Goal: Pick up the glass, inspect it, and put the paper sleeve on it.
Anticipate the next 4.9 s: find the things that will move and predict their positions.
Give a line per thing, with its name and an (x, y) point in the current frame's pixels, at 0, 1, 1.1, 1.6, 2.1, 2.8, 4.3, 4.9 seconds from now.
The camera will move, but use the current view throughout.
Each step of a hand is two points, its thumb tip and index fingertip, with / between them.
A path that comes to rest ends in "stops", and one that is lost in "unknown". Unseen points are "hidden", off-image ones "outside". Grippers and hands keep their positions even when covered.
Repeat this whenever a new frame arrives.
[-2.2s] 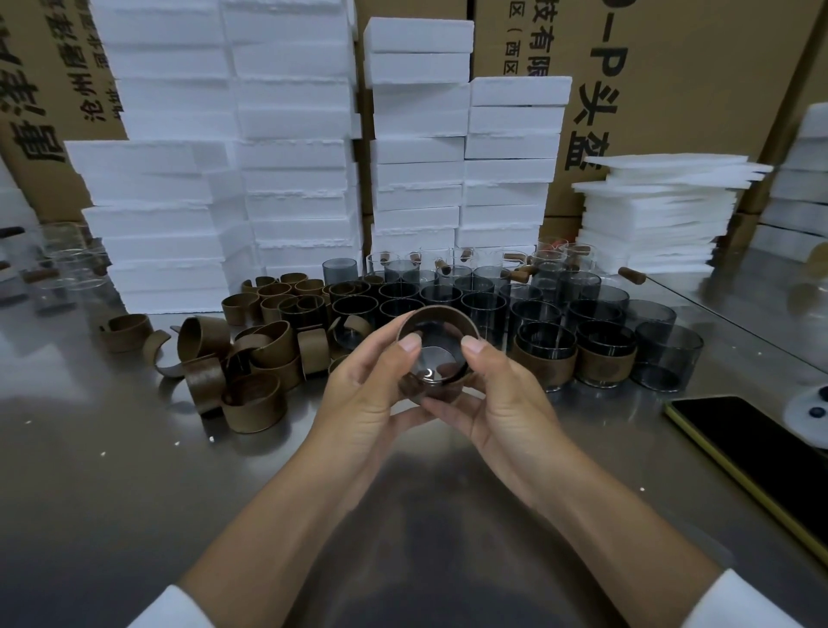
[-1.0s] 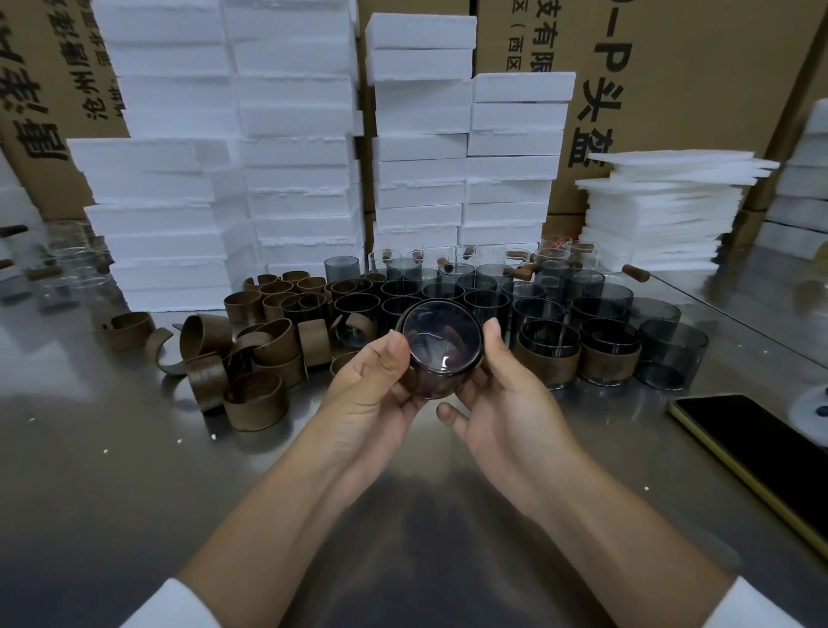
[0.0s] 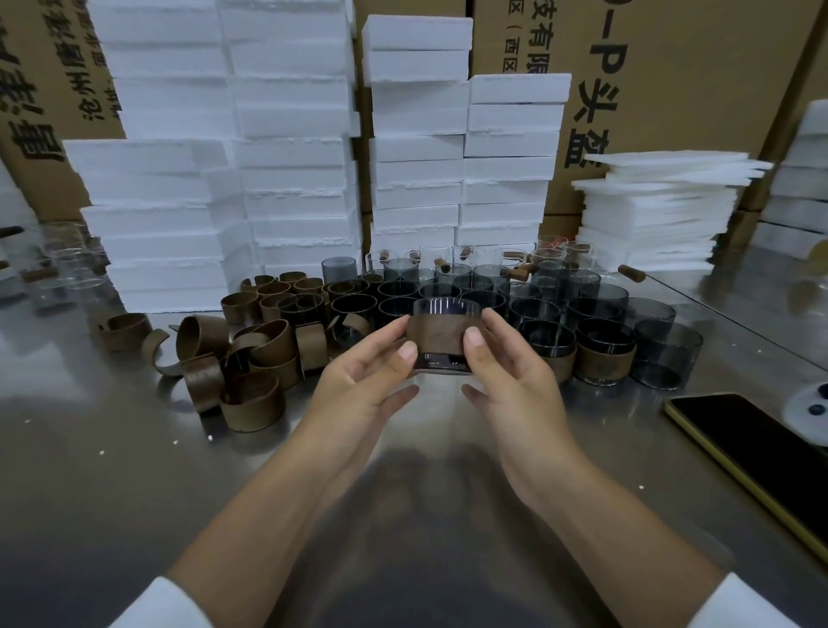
smoky glass cup: (444, 335) (588, 374) (590, 372) (548, 352) stops
brown paper sleeve: (444, 334) (585, 392) (586, 388) (545, 365) stops
smoky glass cup: (396, 313) (396, 313) (396, 313) (396, 313) (388, 317) (426, 389) (443, 389) (458, 398)
left hand: (418, 355)/(416, 319) (414, 367)/(431, 347) (412, 366)/(429, 343) (416, 365)/(434, 346) (393, 369)/(404, 354) (396, 354)/(407, 338) (416, 340)/(446, 322) (459, 355)/(502, 358)
right hand: (461, 331)/(474, 301) (551, 364)/(612, 335) (548, 365)/(611, 335) (534, 352)/(575, 315) (408, 344)/(408, 297) (408, 411)/(452, 397) (407, 407)/(429, 348) (419, 402)/(425, 359)

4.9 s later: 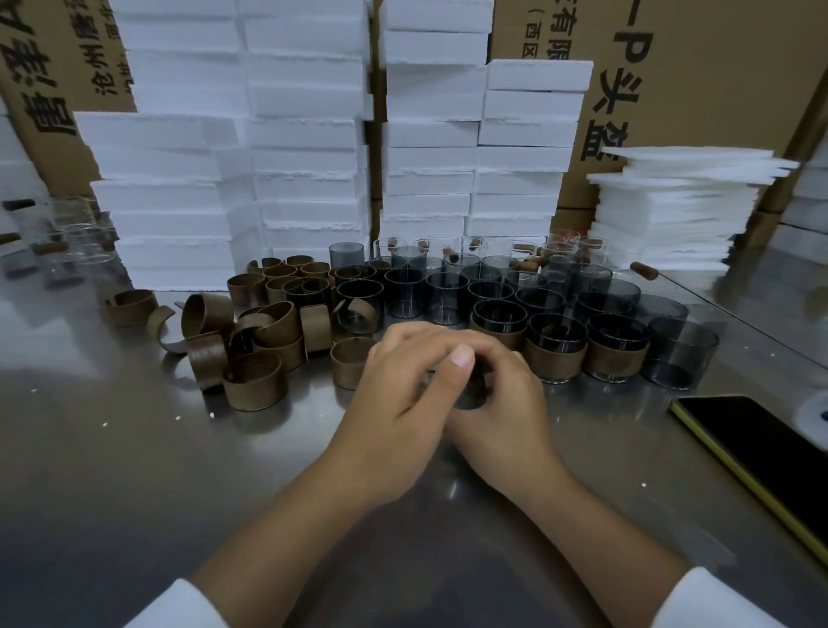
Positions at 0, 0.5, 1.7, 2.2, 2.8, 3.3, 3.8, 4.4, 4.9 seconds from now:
smoky glass cup: (463, 378) (476, 360) (467, 365) (478, 352) (439, 363) (423, 336) (446, 343) (434, 349) (444, 349)
left hand: (465, 342)/(508, 347) (435, 335)/(482, 327) (469, 363)/(498, 343) (458, 355)/(466, 301) (471, 389)/(435, 336) (469, 361)/(420, 297) (482, 385)/(436, 310) (470, 388)/(431, 309) (479, 390)/(439, 312)
right hand: (421, 388)/(430, 346) (432, 360)/(459, 340) (430, 379)/(442, 337) (434, 359)/(469, 323) (414, 397)/(438, 332) (470, 335)/(457, 328) (477, 320)/(421, 329) (472, 334)/(423, 364) (484, 333)/(441, 325)

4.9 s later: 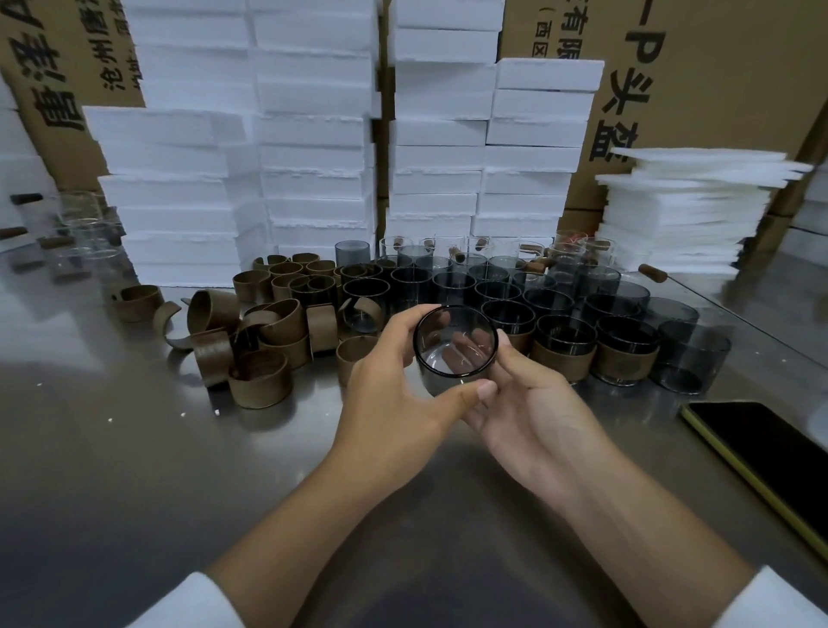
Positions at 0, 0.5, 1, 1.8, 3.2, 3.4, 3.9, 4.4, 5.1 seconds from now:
smoky glass cup: (454, 350) (448, 344) (448, 362) (453, 355) (458, 347) (454, 337) (459, 332) (465, 339) (467, 340)
left hand: (488, 391)/(448, 312) (484, 381)/(446, 309) (476, 362)/(452, 325) (455, 346)/(463, 340) (449, 345)/(461, 340) (437, 331)/(459, 340) (431, 325)/(446, 327) (450, 336)/(469, 338) (443, 338)/(450, 333)
right hand: (493, 334)/(449, 325) (486, 324)/(416, 356) (481, 328)/(442, 346) (466, 336)/(427, 340) (473, 336)/(461, 309) (491, 329)/(464, 305) (485, 324)/(449, 321) (483, 334)/(478, 316) (493, 320)/(461, 323)

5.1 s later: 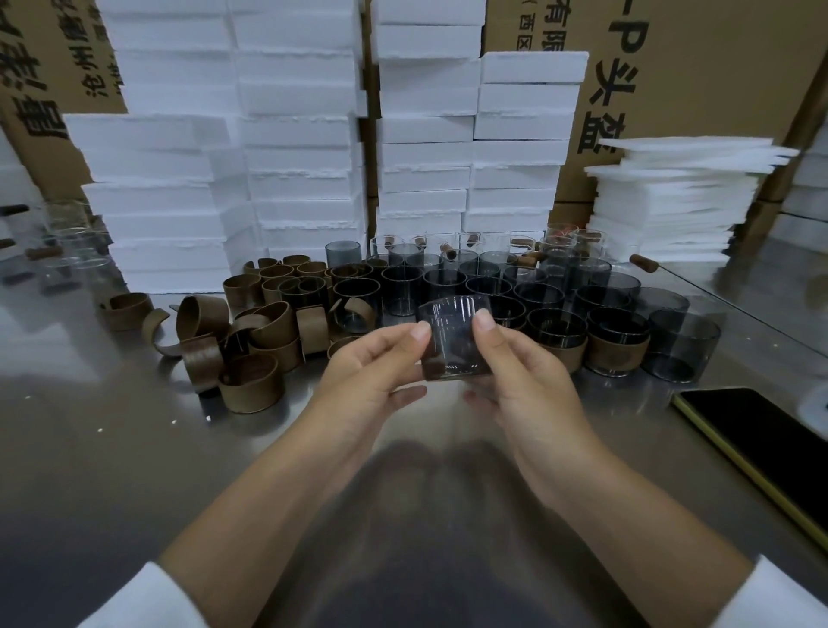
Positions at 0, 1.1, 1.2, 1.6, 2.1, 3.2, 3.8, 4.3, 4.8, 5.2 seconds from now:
smoky glass cup: (455, 337) (463, 344) (463, 347) (464, 325) (468, 333) (463, 366) (461, 355) stops
brown paper sleeve: (342, 350) (342, 350) (342, 350) (342, 350) (360, 367) (436, 317) (451, 329) (457, 326) (461, 332) (459, 339)
left hand: (430, 335)/(439, 330) (474, 354)/(465, 353) (476, 363)/(467, 363) (410, 316)/(439, 352) (391, 381)/(364, 368) (457, 353)/(423, 275) (476, 367)/(445, 281) (457, 347)/(434, 280) (453, 344)/(451, 300) (436, 335)/(448, 320)
right hand: (478, 316)/(450, 319) (487, 313)/(445, 331) (491, 309)/(442, 340) (459, 334)/(438, 346) (472, 328)/(455, 347) (475, 324)/(459, 298) (491, 312)/(440, 303) (463, 329)/(442, 301) (472, 335)/(453, 306) (470, 338)/(454, 309)

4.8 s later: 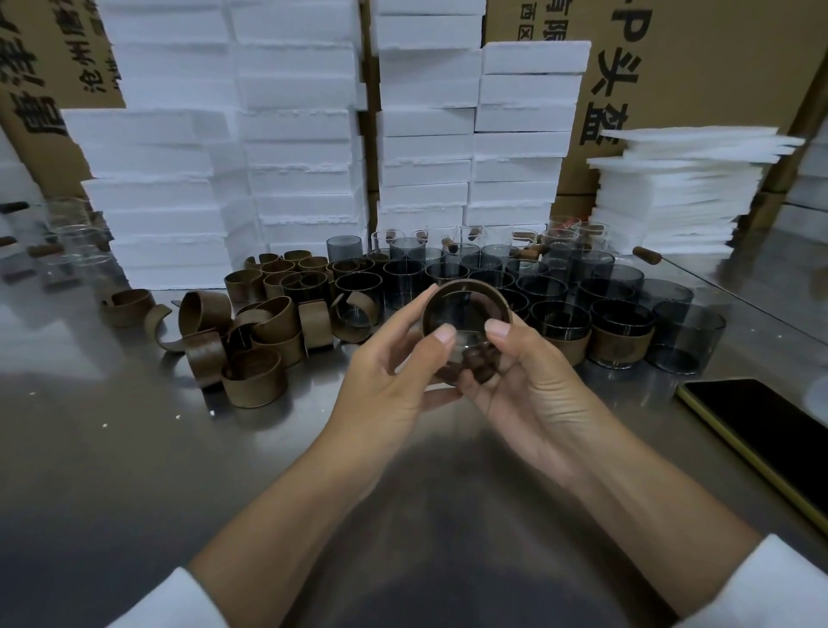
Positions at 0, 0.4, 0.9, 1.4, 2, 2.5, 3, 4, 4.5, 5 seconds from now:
smoky glass cup: (464, 344) (461, 344) (465, 342) (459, 335) (450, 338) (438, 333) (455, 334) (587, 352) (559, 343) (545, 330)
brown paper sleeve: (466, 322) (464, 329) (466, 333) (459, 333) (451, 349) (424, 345) (456, 330) (585, 368) (556, 358) (550, 342)
left hand: (457, 335)/(454, 293) (440, 327)/(451, 312) (456, 321)/(452, 302) (436, 331)/(457, 328) (431, 345)/(449, 337) (424, 327)/(434, 306) (424, 338)/(433, 324) (404, 341)/(421, 331) (411, 344)/(425, 333) (411, 348)/(428, 336)
right hand: (476, 327)/(456, 298) (474, 330)/(457, 301) (483, 319)/(459, 305) (489, 313)/(460, 312) (496, 301)/(436, 314) (473, 309)/(417, 346) (470, 316)/(468, 291) (538, 341)/(611, 299) (527, 342)/(587, 285) (576, 304)/(590, 274)

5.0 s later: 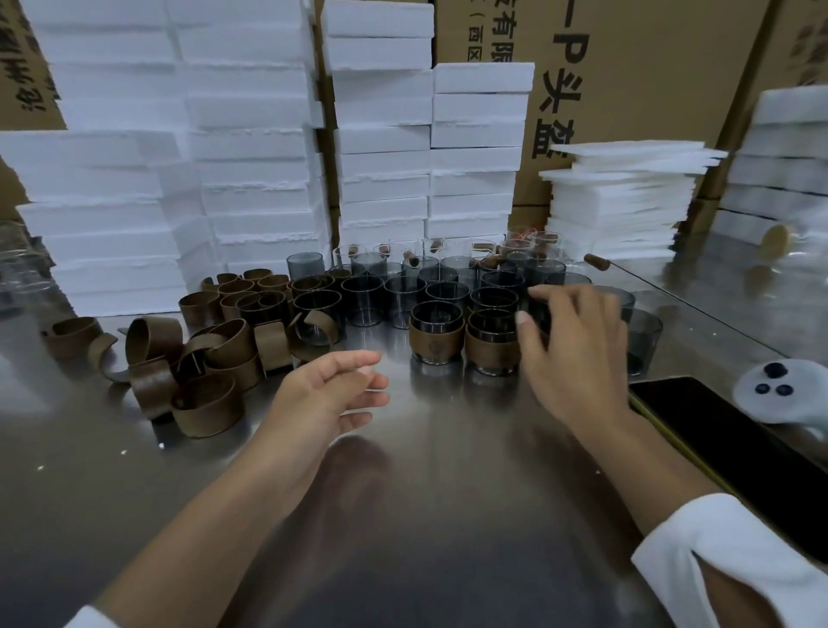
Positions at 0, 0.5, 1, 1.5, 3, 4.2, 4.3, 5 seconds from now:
smoky glass cup: (638, 342) (633, 348) (600, 290) (408, 380) (404, 391) (417, 388) (417, 388) (398, 406)
left hand: (367, 367)/(383, 354) (372, 367)/(388, 355) (374, 376)/(387, 358) (367, 347)/(394, 344) (369, 338)/(408, 325) (353, 336)/(399, 347) (351, 335)/(393, 347) (369, 340)/(414, 331)
right hand: (526, 315)/(537, 284) (616, 349)/(649, 337) (563, 304)/(594, 275) (377, 386)/(418, 326) (380, 404)/(391, 350) (386, 389)/(404, 358) (384, 391)/(403, 356) (372, 424)/(382, 378)

